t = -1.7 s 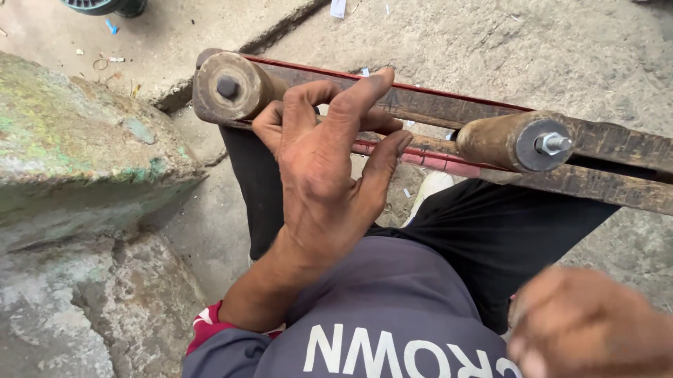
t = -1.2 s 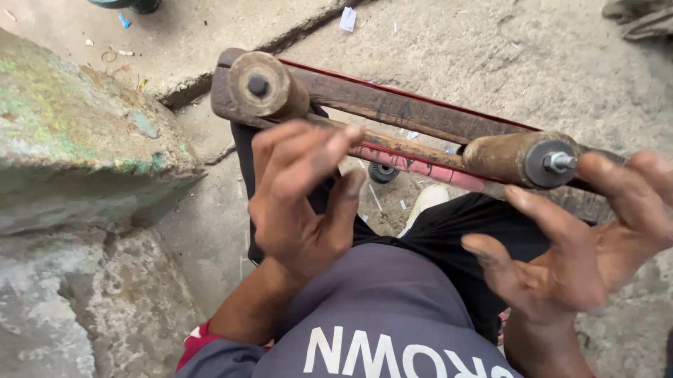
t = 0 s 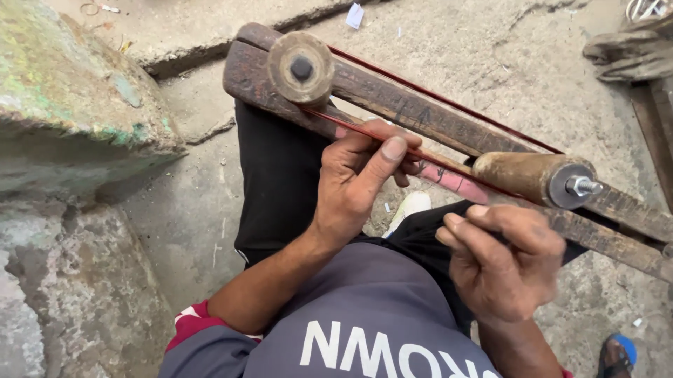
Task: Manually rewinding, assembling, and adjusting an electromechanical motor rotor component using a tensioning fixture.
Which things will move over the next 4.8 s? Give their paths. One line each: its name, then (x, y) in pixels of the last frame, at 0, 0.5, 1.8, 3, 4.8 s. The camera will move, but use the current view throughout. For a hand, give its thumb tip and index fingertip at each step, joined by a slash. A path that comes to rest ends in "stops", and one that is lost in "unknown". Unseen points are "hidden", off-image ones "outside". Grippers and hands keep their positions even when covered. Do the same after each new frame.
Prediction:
red copper wire coil: (410, 150) (404, 149) (432, 156) (448, 159) (244, 276)
left hand: (395, 145)/(415, 148) (440, 211)/(453, 203) (463, 137)/(465, 143) (392, 219)/(414, 191) unknown
right hand: (431, 220)/(455, 222) (405, 237)/(417, 232) (485, 261)/(506, 252) (539, 283)/(545, 279) unknown

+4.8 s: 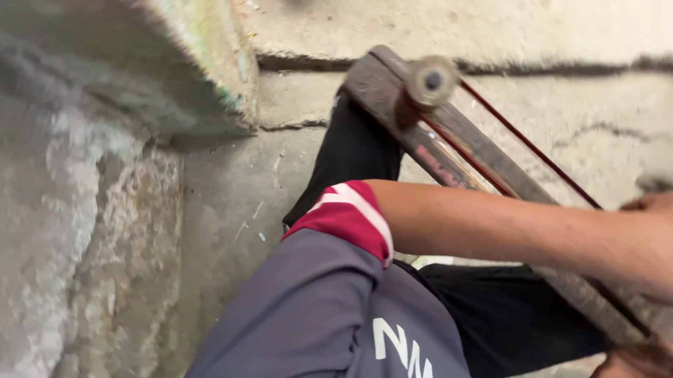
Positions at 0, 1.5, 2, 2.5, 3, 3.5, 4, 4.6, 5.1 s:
wooden winding fixture with two rollers: hidden (530, 216) (541, 229) (552, 241) (534, 209) (497, 195) (500, 197) (497, 200) (498, 210)
red copper wire coil: (478, 165) (478, 165) (478, 165) (478, 165) (564, 154) (512, 154) (529, 160) (515, 171) (509, 179)

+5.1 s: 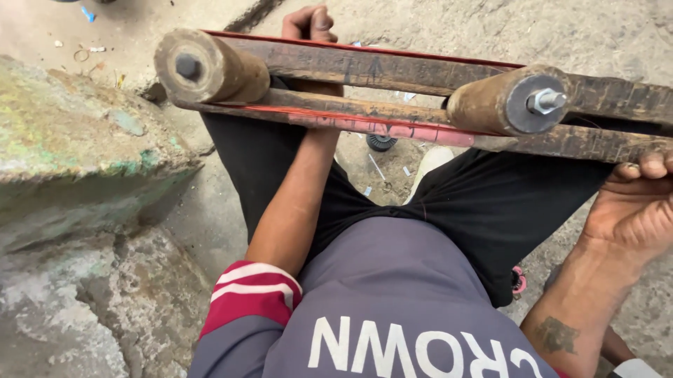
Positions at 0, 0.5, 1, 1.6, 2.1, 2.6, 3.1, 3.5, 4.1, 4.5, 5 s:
wooden winding fixture with two rollers: (447, 103) (450, 103) (441, 100) (439, 99) (447, 112) (438, 118) (441, 120) (442, 121) (397, 150) (397, 150) (445, 138)
red copper wire coil: (352, 116) (344, 116) (344, 117) (338, 117) (359, 125) (391, 118) (387, 123) (388, 126) (417, 121) (422, 105) (438, 109)
left hand: (317, 32)/(319, 31) (313, 25)/(316, 24) (312, 35)/(316, 31) (293, 27)/(297, 24) (305, 23)/(308, 22) (310, 27)/(312, 27) (320, 37)/(323, 35) (317, 44)/(314, 39) (365, 261)/(369, 241) (164, 117)/(47, 60) (202, 68)/(204, 77)
right hand: outside outside/(668, 260) (671, 251)/(635, 257) (627, 231)/(622, 230) outside (361, 49)/(365, 46) outside (358, 47)/(353, 43) outside/(259, 17) (201, 31)/(214, 31) (250, 41)/(246, 32)

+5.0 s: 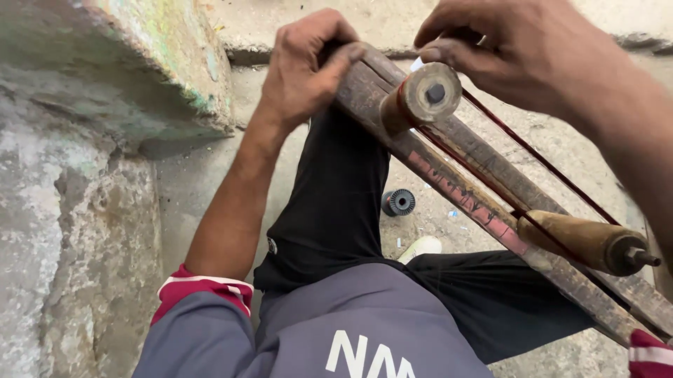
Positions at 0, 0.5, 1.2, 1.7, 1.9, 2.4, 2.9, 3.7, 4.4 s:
wooden winding fixture with two rollers: (510, 210) (512, 196) (459, 186) (470, 193) (473, 194) (475, 192) (465, 196) (444, 190) (605, 200)
red copper wire coil: (484, 184) (489, 170) (582, 186) (580, 181) (586, 182) (597, 176) (594, 181) (573, 192) (438, 152)
left hand: (358, 45)/(352, 52) (337, 35)/(329, 37) (325, 53)/(325, 58) (322, 59)/(324, 64) (314, 57)/(321, 62) (329, 77)/(331, 74) (324, 100)/(317, 99) (338, 126)/(333, 123) (372, 206)/(390, 191)
right hand: (439, 56)/(432, 46) (378, 205)/(370, 160) (386, 126)/(407, 45) (386, 110)/(412, 48) (393, 101)/(421, 46) (381, 96)/(411, 20) (373, 105)/(394, 39) (371, 118)/(395, 52) (412, 166)/(484, 86)

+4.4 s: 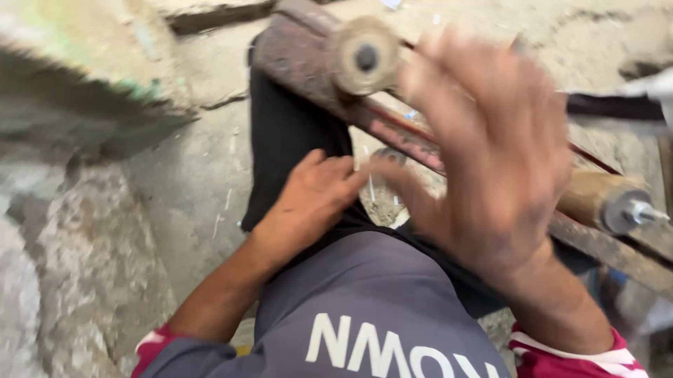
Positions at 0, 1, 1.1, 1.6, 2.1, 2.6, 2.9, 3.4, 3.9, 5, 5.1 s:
wooden winding fixture with two rollers: (573, 205) (573, 205) (573, 205) (573, 205) (549, 162) (507, 161) (508, 162) (505, 176) (505, 176) (592, 193) (590, 197)
red copper wire coil: (410, 128) (411, 152) (410, 149) (408, 156) (454, 142) (452, 141) (454, 140) (453, 147) (458, 168) (503, 186) (447, 53)
left hand: (347, 194)/(364, 176) (234, 201)/(232, 200) (242, 204)/(240, 201) (209, 188)/(202, 180) (216, 50)/(209, 68) outside/(235, 7) outside outside outside (645, 241)/outside (619, 256)/outside
right hand: (360, 165)/(420, 68) (458, 271)/(472, 257) (475, 264)/(496, 250) (524, 248)/(546, 237) (479, 197)/(471, 170) (422, 194)/(433, 159) (429, 197)/(441, 172) (511, 263)/(545, 248) (524, 68)/(504, 42) (629, 206)/(624, 198) (623, 214)/(618, 204)

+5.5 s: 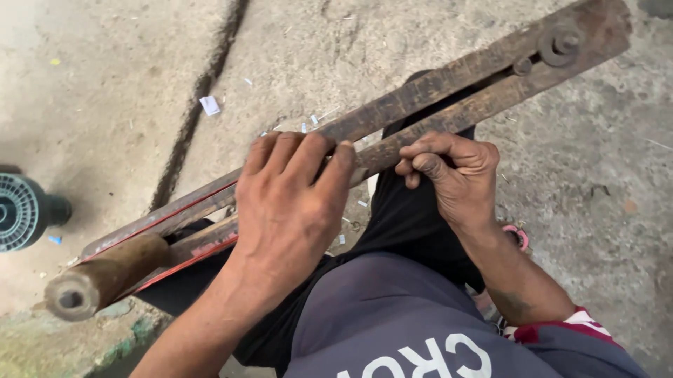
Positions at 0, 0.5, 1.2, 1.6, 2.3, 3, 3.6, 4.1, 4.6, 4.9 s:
wooden winding fixture with two rollers: (363, 142) (355, 142) (344, 152) (348, 143) (350, 157) (330, 170) stops
red copper wire coil: (189, 262) (184, 258) (176, 269) (175, 259) (220, 266) (237, 256) (229, 253) (220, 266) (228, 263) (229, 263)
left hand: (343, 175)/(346, 146) (335, 169)/(341, 154) (327, 183)/(330, 167) (322, 186)/(328, 167) (326, 211)/(326, 181) (383, 224)/(387, 191) (391, 215)/(396, 197) (401, 215)/(400, 194) (395, 215)/(389, 201) (395, 216)/(389, 204)
right hand: (415, 157)/(408, 149) (455, 160)/(447, 150) (512, 163)/(486, 160) (460, 273)/(452, 269) (496, 192)/(481, 197) (480, 166)/(462, 173) (462, 156)/(446, 166) (434, 186)/(413, 177) (417, 195)/(410, 184) (422, 207)/(425, 200)

